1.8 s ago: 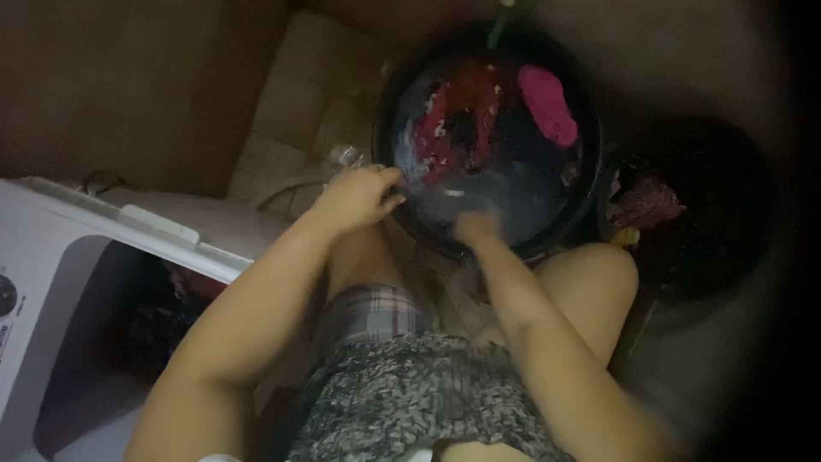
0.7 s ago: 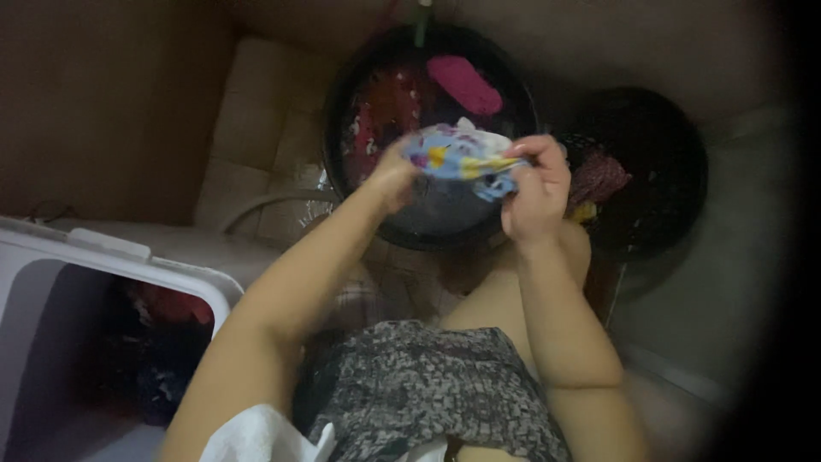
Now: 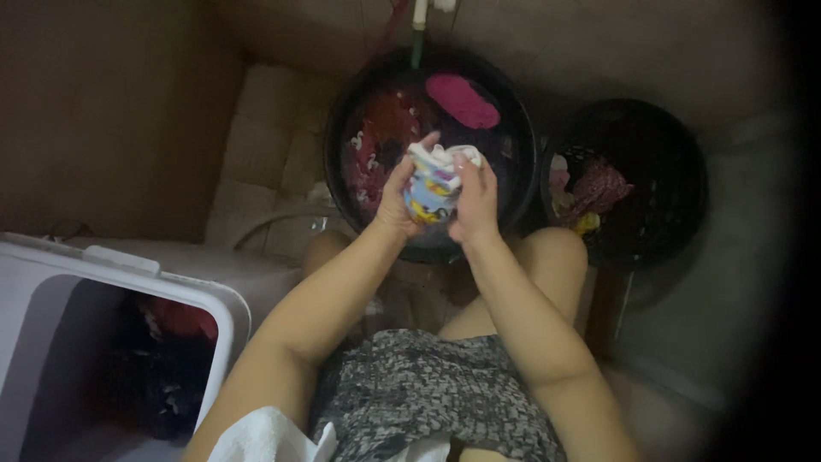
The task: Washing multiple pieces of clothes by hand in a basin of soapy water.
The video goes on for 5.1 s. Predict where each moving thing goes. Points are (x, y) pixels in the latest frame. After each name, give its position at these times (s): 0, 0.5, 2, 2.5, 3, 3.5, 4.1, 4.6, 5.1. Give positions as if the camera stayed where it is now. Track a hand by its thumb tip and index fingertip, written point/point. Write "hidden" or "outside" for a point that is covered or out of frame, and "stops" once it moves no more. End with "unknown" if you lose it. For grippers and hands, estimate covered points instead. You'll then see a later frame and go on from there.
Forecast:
light blue patterned garment with white straps: (434, 185) (459, 165) (193, 248) (148, 311) stops
red patterned garment: (372, 157) (372, 157) (372, 157) (372, 157) (372, 157) (360, 134) (391, 20) (392, 154) (521, 68)
left hand: (408, 158)/(435, 137) (452, 139)/(451, 142) (48, 316)/(49, 314) (225, 202)/(211, 187) (336, 167)/(333, 155) (334, 175)/(330, 150) (408, 160)/(387, 109) (385, 198)/(363, 140) (434, 88)/(441, 54)
right hand: (462, 154)/(455, 158) (489, 122)/(478, 129) (96, 212)/(97, 206) (309, 134)/(311, 130) (377, 166)/(372, 140) (419, 193)/(418, 185) (495, 21)/(506, 32) (441, 130)/(443, 122) unknown

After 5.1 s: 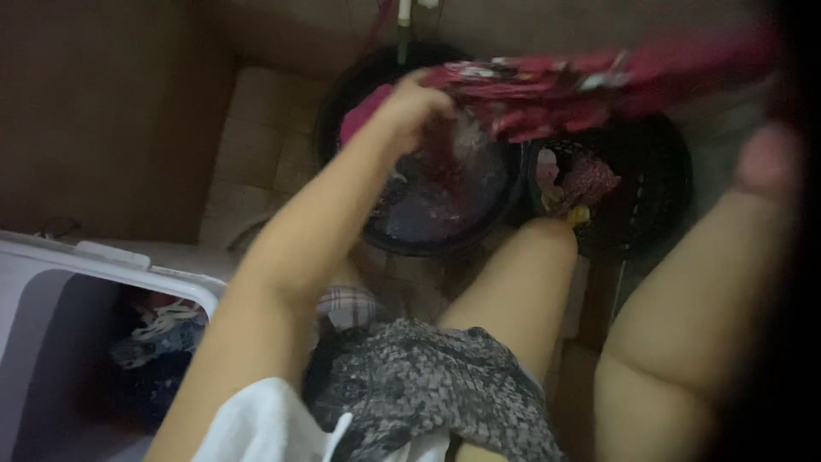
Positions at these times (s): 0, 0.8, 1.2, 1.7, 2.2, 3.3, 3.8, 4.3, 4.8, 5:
red patterned garment: (577, 90) (430, 115) (420, 140) (430, 150) (422, 163) (462, 118) (433, 163) (413, 195) (156, 305) (170, 346)
left hand: (455, 114)/(459, 83) (372, 116)/(418, 103) (442, 156)/(429, 109) (421, 148)/(409, 119) (415, 157)/(403, 95) (476, 100)/(482, 124) (457, 217)/(454, 211) (353, 163)/(393, 170) outside/(68, 300) (100, 324)/(89, 322)

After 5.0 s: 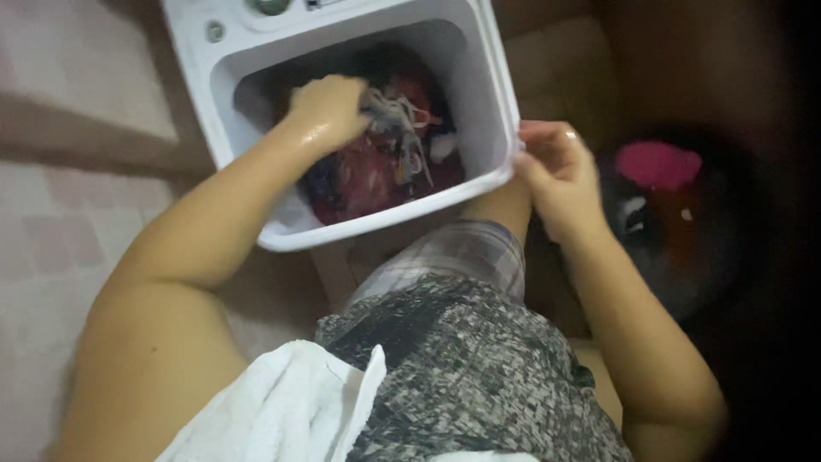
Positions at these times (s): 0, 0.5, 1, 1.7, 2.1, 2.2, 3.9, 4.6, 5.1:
black printed garment: hidden hidden hidden (608, 255) (748, 249) outside (768, 212) (634, 216) (659, 220)
left hand: (379, 109)/(368, 100) (635, 206)/(637, 203) (587, 216)/(593, 199) (573, 218)/(584, 201) (597, 250)/(633, 200) (648, 256)/(695, 181) outside (619, 167)/(606, 145) (718, 212)/(714, 189)
right hand: (513, 158)/(521, 134) (567, 268)/(572, 265) (538, 248)/(547, 231) (602, 282)/(621, 271) (779, 263)/(796, 257) outside outside (597, 273)/(620, 252) (593, 227)/(667, 223)

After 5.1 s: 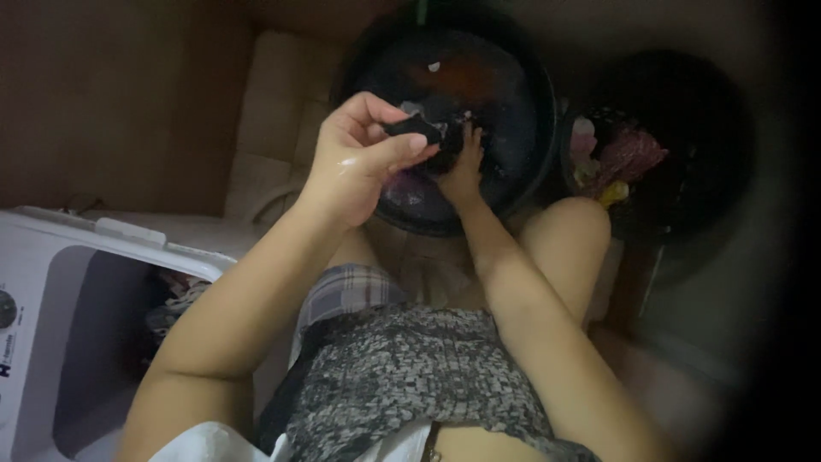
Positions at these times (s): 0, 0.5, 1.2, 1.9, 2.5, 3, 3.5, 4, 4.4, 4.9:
black printed garment: (434, 141) (424, 121) (458, 158) (617, 73) (511, 191) (457, 124) (453, 145) (462, 111) (428, 199) (454, 144)
left hand: (416, 139)/(397, 122) (295, 59)/(270, 47) (389, 208)/(376, 153) (439, 73)/(439, 39) (507, 223)/(524, 184) (380, 102)/(413, 87) (426, 118)/(433, 83) (464, 42)/(478, 62) (458, 174)/(450, 154) (397, 110)/(427, 101)
right hand: (424, 167)/(466, 117) (514, 131)/(552, 57) (463, 131)/(483, 110) (655, 116)/(669, 96) (508, 132)/(479, 118) (521, 100)/(478, 87) (529, 153)/(464, 145) (467, 170)/(486, 144) (411, 235)/(407, 223) (518, 137)/(501, 121)

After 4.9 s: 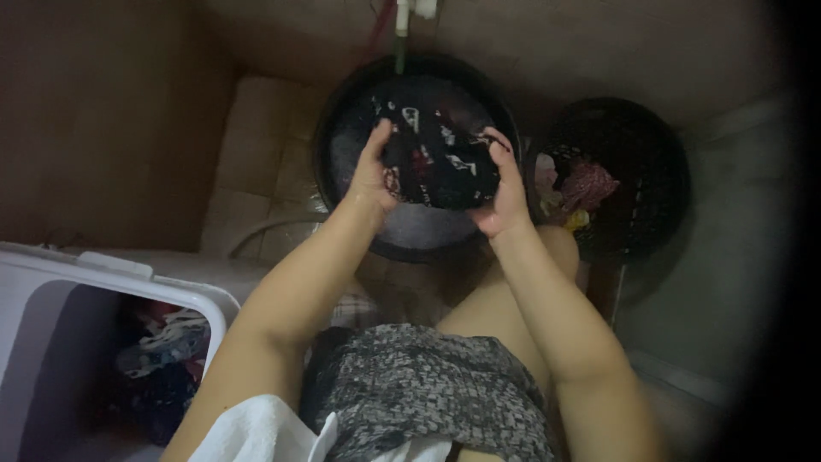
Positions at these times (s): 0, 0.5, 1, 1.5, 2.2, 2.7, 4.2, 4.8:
black printed garment: (437, 154) (444, 163) (429, 149) (385, 174) (327, 207) (159, 390) stops
small bright pink cloth: hidden hidden hidden hidden hidden hidden (421, 226) (440, 201)
left hand: (381, 123)/(412, 116) (388, 120)/(409, 121) (468, 95)/(473, 124) (464, 176)/(460, 151) (211, 194)/(258, 186) outside (401, 241)/(392, 190) (453, 222)/(431, 167)
right hand: (496, 145)/(481, 132) (492, 150)/(499, 133) (426, 231)/(433, 204) (386, 243)/(380, 238) (343, 164)/(345, 151) (102, 331)/(55, 276) (419, 224)/(419, 216) (457, 166)/(427, 170)

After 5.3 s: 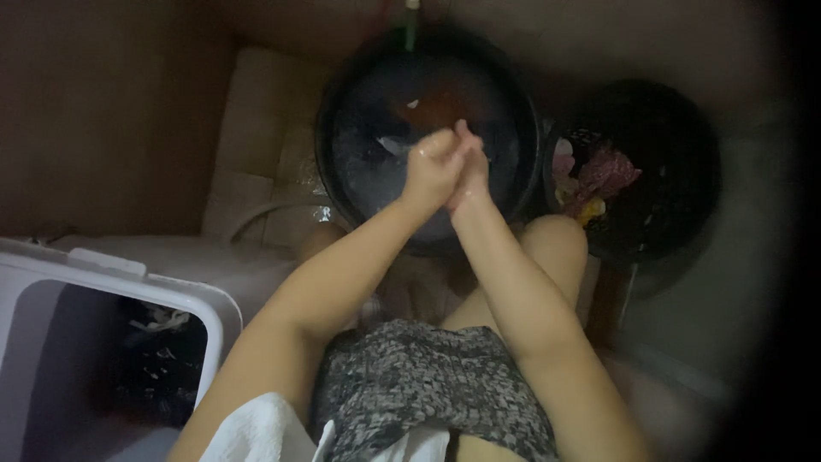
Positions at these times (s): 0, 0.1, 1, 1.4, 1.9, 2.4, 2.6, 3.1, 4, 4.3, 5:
small bright pink cloth: (384, 199) (369, 204) (200, 257) (151, 321) stops
rust orange garment: (434, 108) (434, 108) (434, 108) (434, 108) (429, 108) (446, 147) (445, 166) (458, 167) hidden hidden hidden
navy blue garment: (382, 133) (382, 133) (382, 133) (382, 133) (382, 133) (382, 133) (382, 133) (382, 133) (474, 150) (560, 134) (440, 152)
left hand: (464, 150)/(456, 153) (451, 127)/(443, 150) (124, 223)/(125, 246) (296, 211)/(276, 213) (357, 210)/(356, 185) (352, 211)/(349, 188) (351, 210)/(348, 184) (358, 203)/(355, 177) (432, 219)/(389, 120) (438, 151)/(438, 123) (384, 131)/(406, 121)
right hand: (466, 127)/(448, 137) (457, 130)/(449, 143) (182, 235)/(182, 234) (337, 209)/(338, 194) (457, 135)/(462, 120) (433, 210)/(438, 186) (435, 223)/(439, 201) (377, 186)/(406, 132) (537, 78)/(555, 75) (712, 137)/(725, 120) (505, 142)/(478, 132)

